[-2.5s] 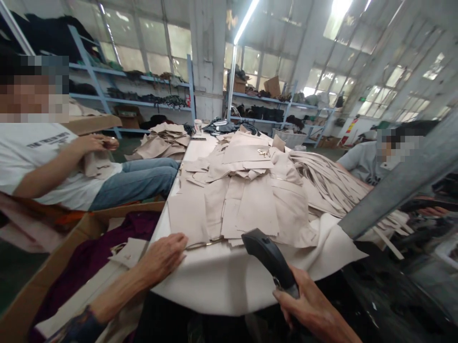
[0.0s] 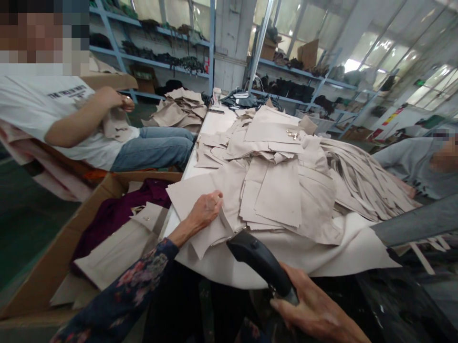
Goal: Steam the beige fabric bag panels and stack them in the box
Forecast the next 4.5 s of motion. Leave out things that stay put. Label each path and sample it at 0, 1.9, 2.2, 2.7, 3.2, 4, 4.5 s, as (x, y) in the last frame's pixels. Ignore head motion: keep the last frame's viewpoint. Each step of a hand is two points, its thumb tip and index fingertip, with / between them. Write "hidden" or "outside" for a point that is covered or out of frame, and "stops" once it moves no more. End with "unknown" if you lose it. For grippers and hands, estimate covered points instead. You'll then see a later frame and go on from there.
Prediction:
black handheld steamer with hose: (262, 260) (268, 230) (261, 233) (256, 203) (246, 219) (284, 232) (288, 240)
beige bag panel with gold clasp: (213, 205) hidden (189, 208) (188, 209) (187, 208) (193, 213) (173, 237)
right hand: (278, 301)/(271, 289) (269, 260)/(274, 260) (264, 262)/(268, 261) (253, 222)/(255, 224) (247, 242)/(249, 237) (287, 260)/(289, 258) (290, 281)/(294, 280)

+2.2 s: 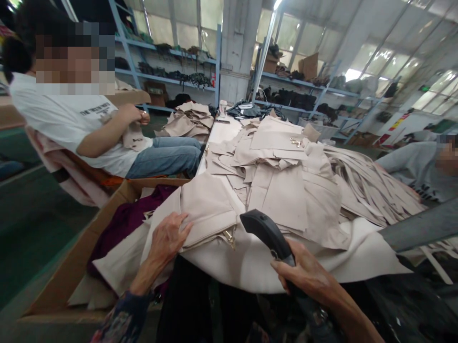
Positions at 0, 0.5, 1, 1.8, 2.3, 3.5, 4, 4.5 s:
black handheld steamer with hose: (269, 234) (263, 207) (254, 222) (291, 233) (295, 240) (261, 264) (257, 251) (253, 241)
beige bag panel with gold clasp: (200, 212) (200, 213) (199, 212) (204, 216) (190, 236) (185, 244) (252, 214) (244, 233)
left hand: (192, 224)/(190, 216) (193, 225)/(192, 217) (201, 227)/(209, 220) (217, 237)/(229, 222) (203, 209)/(205, 210) (175, 198)/(186, 194) (210, 188)/(218, 188) (204, 208)/(210, 209)
right hand: (273, 262)/(276, 261) (261, 225)/(263, 227) (256, 243)/(258, 239) (295, 260)/(296, 258) (298, 278)/(302, 278) (280, 313)/(272, 303) unknown

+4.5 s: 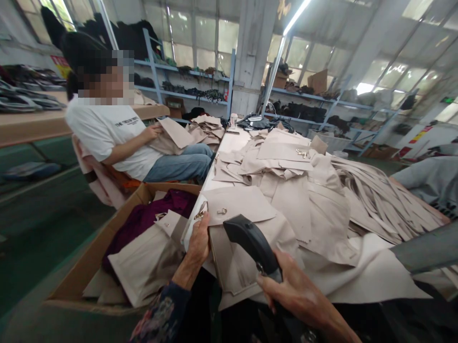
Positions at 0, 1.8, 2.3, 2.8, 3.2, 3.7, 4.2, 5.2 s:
black handheld steamer with hose: (254, 244) (241, 229) (261, 229) (264, 241) (252, 237) (234, 219) (251, 207) (280, 217)
beige bag panel with gold clasp: (247, 238) hidden hidden hidden (242, 208) (252, 210) (244, 221) (244, 226)
right hand: (261, 279)/(259, 273) (246, 254)/(246, 251) (264, 257)/(265, 255) (267, 270)/(270, 269) (255, 264)/(255, 261) (238, 245)/(238, 240) (246, 229)/(250, 229) (279, 238)/(281, 239)

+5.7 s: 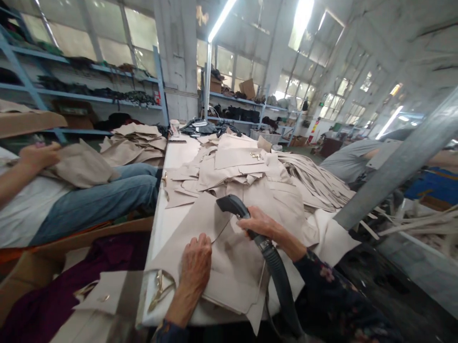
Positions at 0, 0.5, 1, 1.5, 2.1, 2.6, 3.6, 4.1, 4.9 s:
black handheld steamer with hose: (238, 209) (316, 230) (321, 248) (292, 227) (307, 250) (255, 244) (238, 219) (238, 225) (277, 219)
beige bag panel with gold clasp: (218, 259) (200, 272) (177, 305) (191, 250) (191, 250) (191, 250) hidden hidden hidden
beige bag panel with gold clasp: (261, 202) (261, 202) (261, 202) (261, 208) (268, 231) (258, 273) (251, 268) (241, 274) (232, 254)
left hand: (204, 246)/(209, 244) (158, 258)/(161, 254) (192, 226)/(186, 228) (250, 197)/(245, 197) (245, 227)/(241, 221) (226, 256)/(222, 246) (223, 257)/(225, 252) (217, 257)/(213, 252) (228, 218)/(228, 209)
right hand: (240, 222)/(243, 221) (321, 254)/(327, 259) (332, 275)/(330, 273) (301, 250)/(300, 246) (317, 284)/(317, 280) (264, 270)/(264, 266) (244, 249)/(245, 245) (249, 255)/(248, 249) (282, 237)/(282, 236)

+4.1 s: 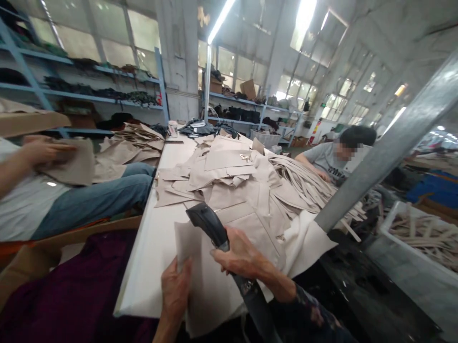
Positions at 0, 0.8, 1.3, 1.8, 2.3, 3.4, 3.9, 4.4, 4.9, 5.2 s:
black handheld steamer with hose: (211, 225) (254, 220) (252, 198) (242, 204) (197, 224) (244, 206) (305, 294) (298, 250) (266, 284) (228, 293)
beige bag panel with gold clasp: (218, 272) (215, 252) (214, 246) (215, 247) (208, 258) (221, 248) (223, 253) (227, 250) (223, 246) (222, 245)
left hand: (194, 254)/(193, 250) (212, 219)/(213, 210) (193, 221)/(188, 219) (181, 222)/(181, 216) (181, 219)/(184, 214) (185, 222)/(184, 215) (196, 224)/(197, 216) (196, 225)/(198, 217) (194, 250)/(191, 255) (192, 250)/(190, 252)
right hand: (217, 253)/(218, 247) (256, 238)/(257, 237) (250, 211)/(252, 211) (241, 218)/(244, 219) (203, 244)/(203, 242) (246, 228)/(249, 230) (314, 335)/(316, 333) (297, 278)/(305, 286) (281, 321)/(276, 317) (248, 329)/(241, 321)

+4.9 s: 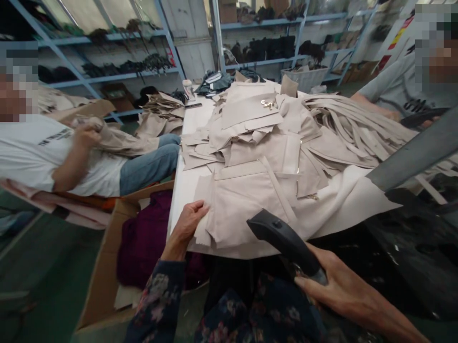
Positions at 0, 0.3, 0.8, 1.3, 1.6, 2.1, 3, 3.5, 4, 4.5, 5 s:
black handheld steamer with hose: (286, 242) (244, 246) (250, 207) (258, 232) (241, 237) (257, 221) (233, 200) (293, 202) (288, 205) (247, 189) (261, 184)
beige bag panel with gold clasp: (242, 204) (241, 204) (233, 201) (233, 207) (227, 209) (223, 209) (220, 214) (144, 169) (198, 218) (194, 224) (195, 224)
left hand: (214, 207)/(213, 211) (210, 207)/(211, 209) (214, 212)/(215, 216) (221, 236)/(229, 234) (222, 232)/(225, 233) (201, 240)/(204, 233) (197, 232)/(197, 226) (149, 117)/(153, 123) (228, 238)/(242, 220) (230, 243)/(247, 227) (229, 211)/(226, 196)
right hand: (300, 277)/(295, 272) (263, 277)/(257, 270) (258, 240)/(258, 238) (271, 268)/(265, 259) (253, 268)/(250, 261) (262, 254)/(270, 256) (237, 228)/(243, 229) (294, 232)/(303, 240) (292, 234)/(296, 235) (253, 206)/(252, 203) (271, 206)/(271, 202)

